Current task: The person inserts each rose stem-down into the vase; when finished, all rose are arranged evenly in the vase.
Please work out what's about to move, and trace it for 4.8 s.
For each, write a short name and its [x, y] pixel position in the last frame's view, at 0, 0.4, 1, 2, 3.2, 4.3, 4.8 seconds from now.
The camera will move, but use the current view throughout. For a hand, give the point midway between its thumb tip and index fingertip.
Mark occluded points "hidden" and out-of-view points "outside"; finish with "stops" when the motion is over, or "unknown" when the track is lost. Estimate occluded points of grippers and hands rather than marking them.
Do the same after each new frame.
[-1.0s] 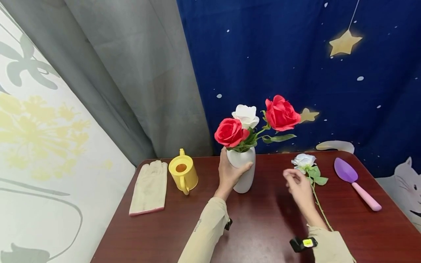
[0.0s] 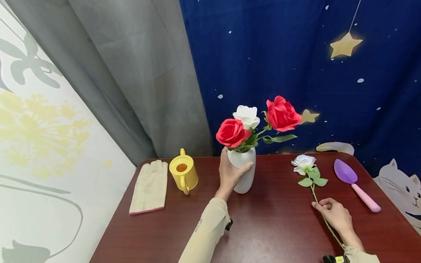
white rose with long green stem: [310, 180] [309, 180] [300, 171] [353, 168] [367, 169] [347, 147] [320, 136]
right hand: [315, 205] [312, 207] [309, 199] [321, 187] [315, 159] [283, 143] [262, 143]

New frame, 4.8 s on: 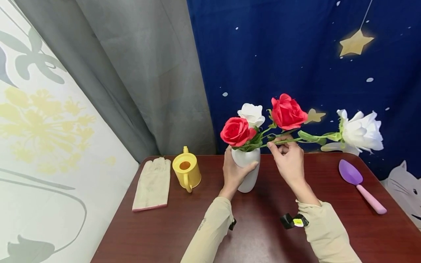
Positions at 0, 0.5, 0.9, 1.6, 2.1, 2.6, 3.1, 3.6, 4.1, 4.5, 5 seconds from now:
white rose with long green stem: [329, 137] [318, 137] [312, 135] [307, 135] [294, 130] [286, 126] [282, 122] [279, 123] [276, 120] [278, 125] [270, 127]
right hand: [267, 142] [259, 145] [255, 145] [260, 145] [255, 143] [255, 143] [248, 139] [248, 142] [246, 142] [252, 143] [252, 148]

